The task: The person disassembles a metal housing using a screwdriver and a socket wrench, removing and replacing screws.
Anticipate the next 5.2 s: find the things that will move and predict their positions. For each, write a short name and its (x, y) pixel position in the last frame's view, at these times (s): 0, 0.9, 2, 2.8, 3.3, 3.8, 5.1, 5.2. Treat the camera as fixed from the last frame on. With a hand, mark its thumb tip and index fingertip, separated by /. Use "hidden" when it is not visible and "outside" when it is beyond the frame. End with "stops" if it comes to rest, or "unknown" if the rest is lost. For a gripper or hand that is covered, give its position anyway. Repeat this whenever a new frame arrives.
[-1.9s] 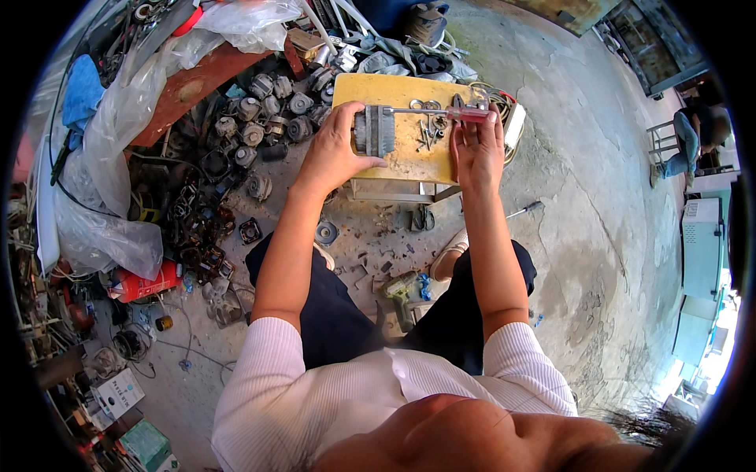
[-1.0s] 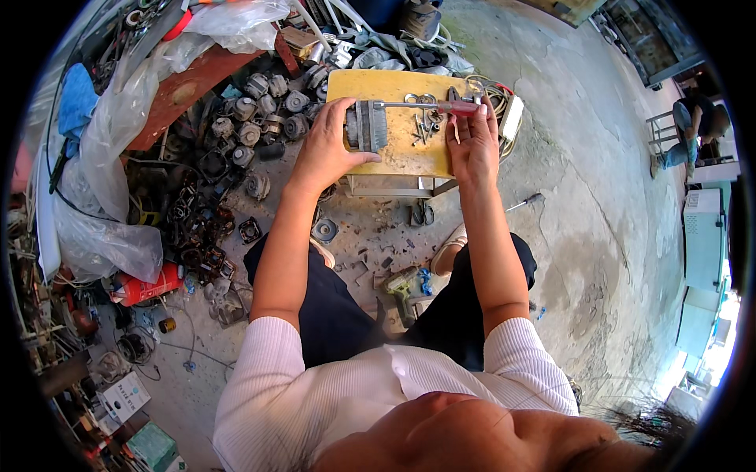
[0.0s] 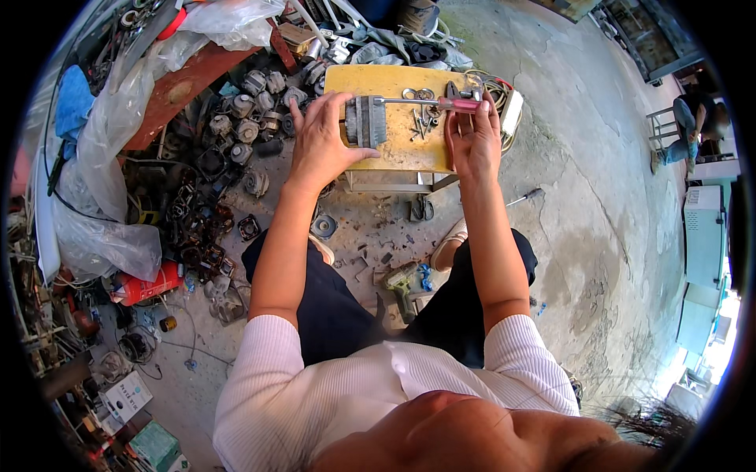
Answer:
red-handled socket screwdriver: (442, 103) (443, 106) (444, 104) (443, 105) (442, 104) (441, 102) (409, 116) (405, 120)
right hand: (486, 104)/(484, 94) (483, 107)/(482, 100) (482, 105)/(482, 98) (484, 107)/(479, 100) (483, 108)/(483, 99) (482, 104)/(482, 94) (413, 136)/(416, 127) (407, 144)/(408, 132)

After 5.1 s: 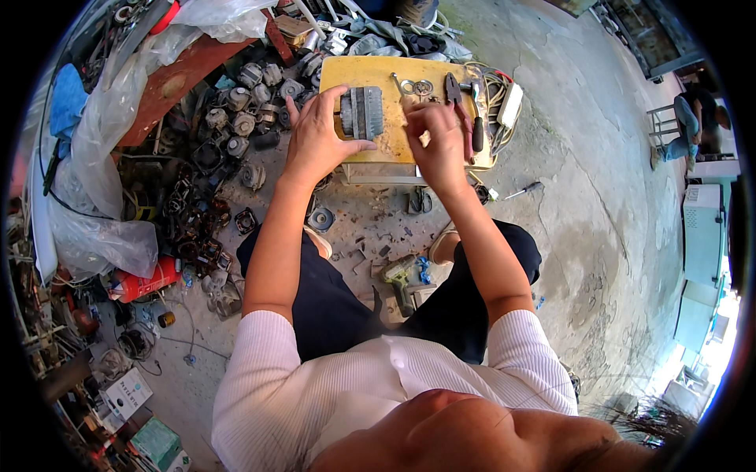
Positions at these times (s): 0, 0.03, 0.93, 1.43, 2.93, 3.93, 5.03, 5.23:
red-handled socket screwdriver: (408, 106) (403, 111) (360, 132) stops
left hand: (370, 143)/(345, 88) (370, 143)/(345, 88) (360, 117)/(349, 89) (349, 81)/(349, 84) (352, 85)/(352, 86) (353, 88)/(351, 88) stops
right hand: (412, 128)/(415, 118) (405, 135)/(407, 123) (369, 122)/(382, 93) (371, 123)/(383, 97) (379, 103)/(386, 87) (382, 95)/(383, 90) stops

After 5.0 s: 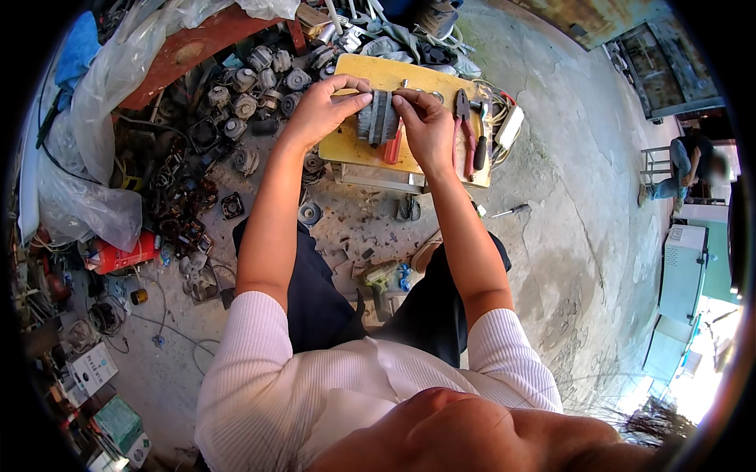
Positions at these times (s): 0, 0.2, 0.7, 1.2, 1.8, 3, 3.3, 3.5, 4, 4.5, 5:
long thin screw: hidden hidden hidden hidden hidden hidden (392, 107) (393, 105) (381, 102) (379, 98) (448, 107)
left hand: (370, 94)/(368, 91) (369, 93)/(364, 90) (369, 92)/(365, 90) (366, 94)/(363, 92) (365, 98)/(365, 96) (358, 104)/(360, 101) (359, 100)/(360, 99) (349, 96)/(350, 97) (353, 92)/(350, 90) (383, 94)/(379, 93) (360, 86)/(357, 82)
right hand: (396, 100)/(396, 96) (397, 101)/(397, 96) (396, 102)/(396, 97) (394, 102)/(395, 97) (393, 103)/(394, 98) (391, 107)/(392, 102) (398, 106)/(399, 102) (402, 106)/(402, 103) (393, 108)/(398, 104) (389, 105)/(392, 97) (449, 103)/(453, 101)

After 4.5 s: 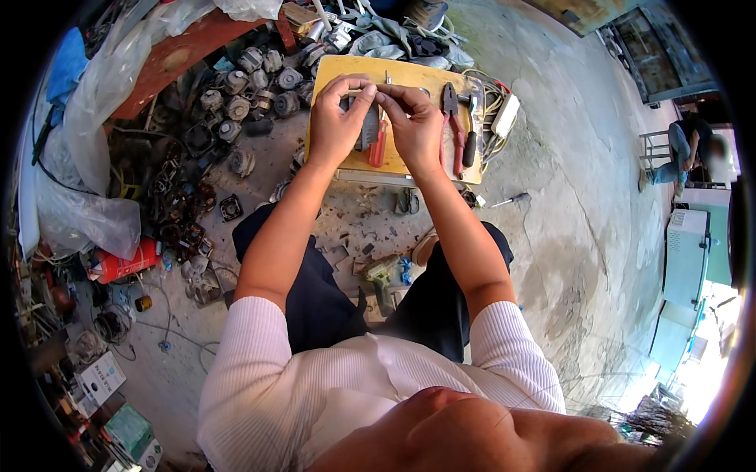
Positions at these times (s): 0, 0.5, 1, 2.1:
red-handled socket screwdriver: (382, 127) (382, 127) (382, 127) (407, 93)
long thin screw: (367, 92) (439, 98) (415, 121) hidden
left hand: (371, 87)/(367, 87) (348, 81)/(345, 78) (328, 82)/(325, 75) (354, 144)/(355, 86)
right hand: (378, 98)/(382, 90) (440, 93)/(445, 91) (418, 127)/(427, 101) (417, 100)/(431, 95)

